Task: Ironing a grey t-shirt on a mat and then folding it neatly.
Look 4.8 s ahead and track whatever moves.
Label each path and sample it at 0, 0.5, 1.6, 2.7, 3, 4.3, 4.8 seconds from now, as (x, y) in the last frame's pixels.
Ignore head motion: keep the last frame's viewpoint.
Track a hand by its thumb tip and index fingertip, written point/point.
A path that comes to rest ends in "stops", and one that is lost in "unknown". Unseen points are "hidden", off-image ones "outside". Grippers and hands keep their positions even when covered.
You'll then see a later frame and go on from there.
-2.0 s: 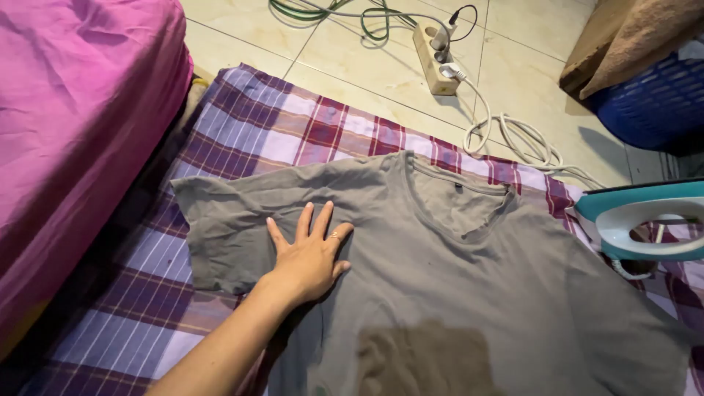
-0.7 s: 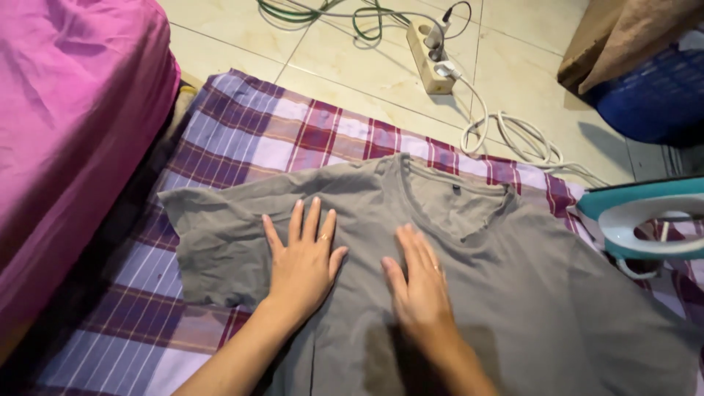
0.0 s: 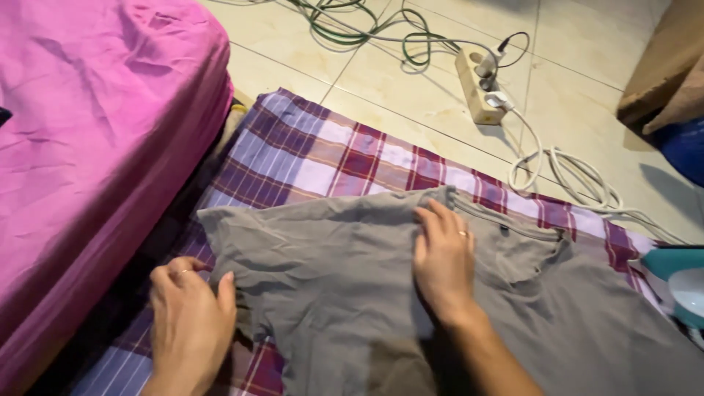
grey t-shirt: (473, 335) (446, 319) (440, 312) (465, 296) (463, 297) (493, 302) (498, 292)
teal and white iron: (680, 284) (680, 284) (680, 284) (680, 284) (680, 284) (680, 284) (580, 274)
left hand: (232, 273)/(196, 265) (238, 304)/(202, 302) (363, 230)/(371, 211) (397, 228)/(401, 200) (369, 195)/(359, 182) (351, 190)/(338, 187) (351, 187)/(337, 188)
right hand: (421, 233)/(421, 212) (253, 344)/(259, 305) (453, 187)/(465, 207) (413, 209)/(410, 193) (416, 213)/(427, 182) unknown

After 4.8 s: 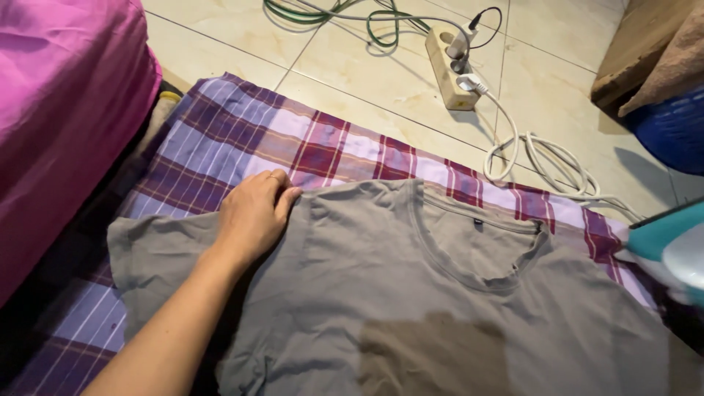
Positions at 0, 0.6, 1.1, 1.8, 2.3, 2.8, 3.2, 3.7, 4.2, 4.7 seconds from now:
grey t-shirt: (440, 330) (142, 379) stops
teal and white iron: (543, 267) (480, 275) (387, 219) (317, 255) (260, 310) (203, 334) (164, 292) (224, 380) (175, 288) (239, 357)
left hand: (298, 189)/(283, 191) (294, 185)/(279, 188) (290, 198)/(264, 192) (119, 272)/(73, 268) (134, 343)/(118, 351) (124, 347)/(117, 351) (121, 354)/(115, 361) (108, 357)/(111, 362) (105, 354)/(111, 360) (105, 280)/(105, 246)

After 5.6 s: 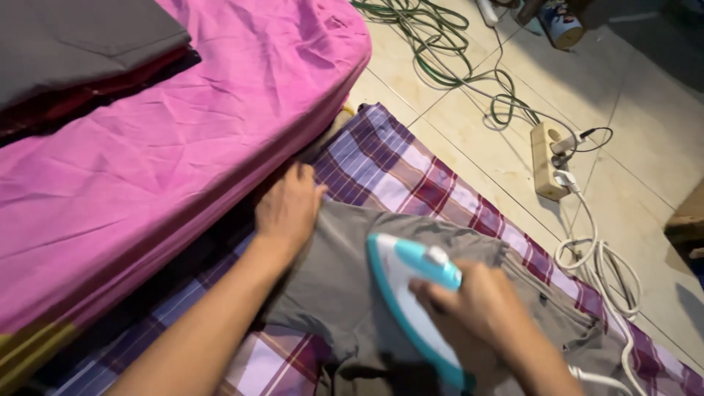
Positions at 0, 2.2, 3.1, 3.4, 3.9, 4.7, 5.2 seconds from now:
teal and white iron: (424, 299) outside outside outside outside outside outside
left hand: (327, 191)/(314, 184) (369, 250)/(374, 213) (390, 270)/(405, 236) (447, 363)/(476, 329) outside/(479, 369) outside/(475, 359) (473, 317)/(481, 299)
right hand: (421, 282)/(448, 278) outside outside outside outside outside outside

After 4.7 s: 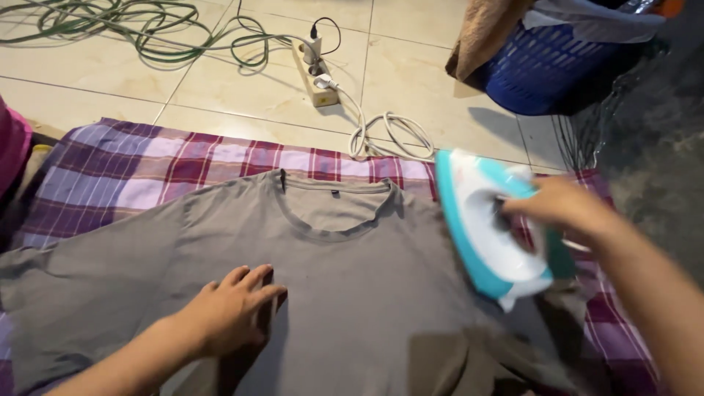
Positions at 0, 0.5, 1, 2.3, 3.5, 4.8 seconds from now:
grey t-shirt: (319, 308) (319, 308) (321, 299) (298, 252) (303, 268) (297, 280)
teal and white iron: (495, 225) (546, 179) (533, 180) (549, 186) stops
left hand: (254, 340)/(279, 284) (254, 254)/(258, 234) (211, 221)/(216, 194) (172, 109)/(109, 63) (137, 352)/(122, 353) outside
right hand: (506, 210)/(514, 195) (545, 196)/(556, 192) (535, 199)/(552, 183) (406, 127)/(443, 81) (480, 321)/(481, 329) outside/(455, 389)

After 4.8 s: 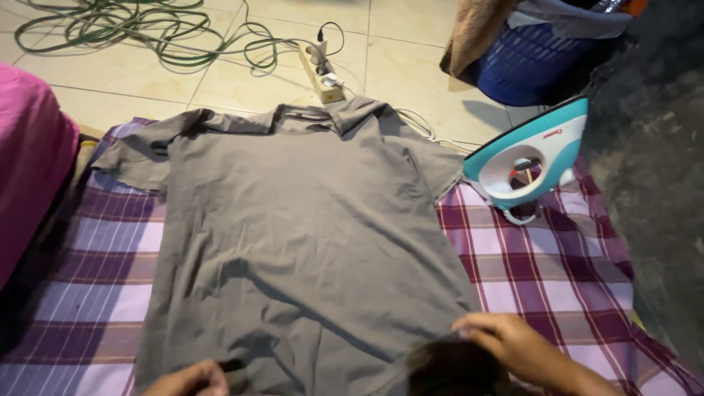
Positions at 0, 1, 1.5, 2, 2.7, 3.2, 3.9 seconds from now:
grey t-shirt: (308, 253) (307, 251) (308, 248) (307, 237) (307, 228) (315, 228) (307, 236)
left hand: (218, 389)/(222, 386) (312, 363)/(311, 315) (348, 381)/(358, 366) unknown
right hand: (465, 339)/(451, 330) (460, 290)/(446, 283) (470, 331)/(459, 327) (449, 289)/(455, 300) (436, 177)/(436, 178) (441, 208)/(452, 209) (450, 232)/(462, 237)

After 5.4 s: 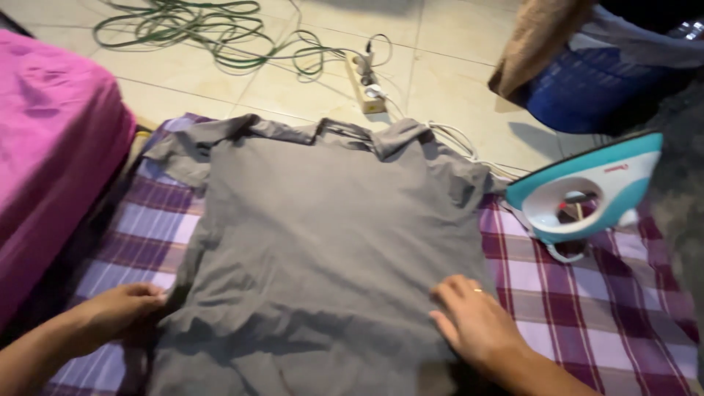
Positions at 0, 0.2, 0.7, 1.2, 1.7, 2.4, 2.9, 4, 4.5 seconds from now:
grey t-shirt: (330, 270) (334, 274) (339, 263) (345, 254) (341, 254) (353, 251) (334, 248) (331, 262) (321, 259)
left hand: (164, 296)/(165, 309) (168, 307)/(165, 316) (164, 298)/(159, 310) (149, 299)/(149, 301) (141, 305)/(145, 306) (122, 310)/(126, 313) (122, 319)/(130, 332) (181, 327)/(174, 313) outside
right hand: (437, 314)/(438, 287) (341, 330)/(336, 316) outside unknown

